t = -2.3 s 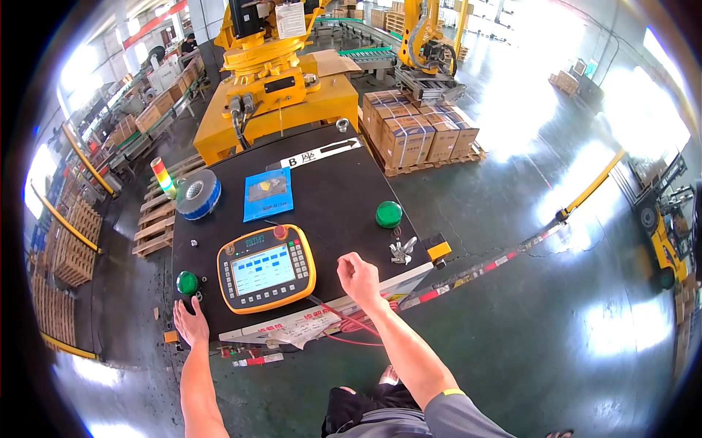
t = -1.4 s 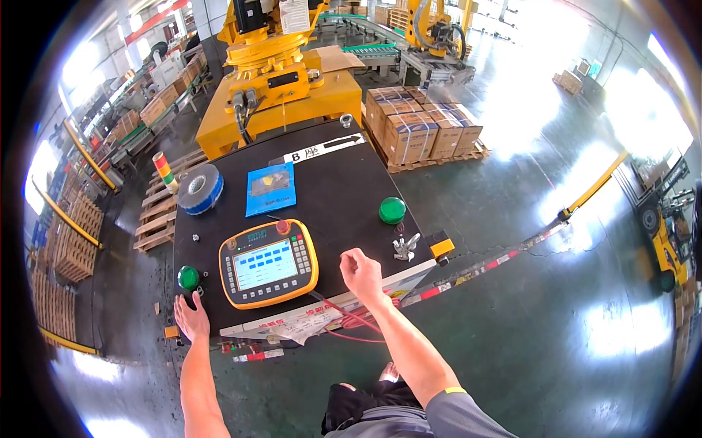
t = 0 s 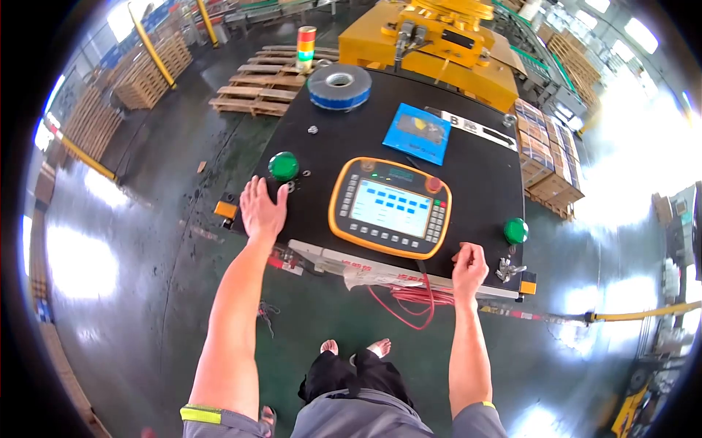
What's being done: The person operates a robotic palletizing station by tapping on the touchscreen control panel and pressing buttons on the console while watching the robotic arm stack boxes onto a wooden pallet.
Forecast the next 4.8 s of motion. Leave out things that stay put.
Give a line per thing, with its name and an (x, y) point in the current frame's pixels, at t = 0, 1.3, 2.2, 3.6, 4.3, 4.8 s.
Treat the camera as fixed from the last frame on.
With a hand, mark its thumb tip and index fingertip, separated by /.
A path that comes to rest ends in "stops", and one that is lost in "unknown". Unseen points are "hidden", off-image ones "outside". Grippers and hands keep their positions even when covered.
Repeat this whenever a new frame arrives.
right hand: (468, 246)/(463, 246) (440, 229)/(438, 217) (429, 235)/(426, 228) (451, 224)/(449, 207) (433, 241)/(427, 233) (430, 236)/(423, 229)

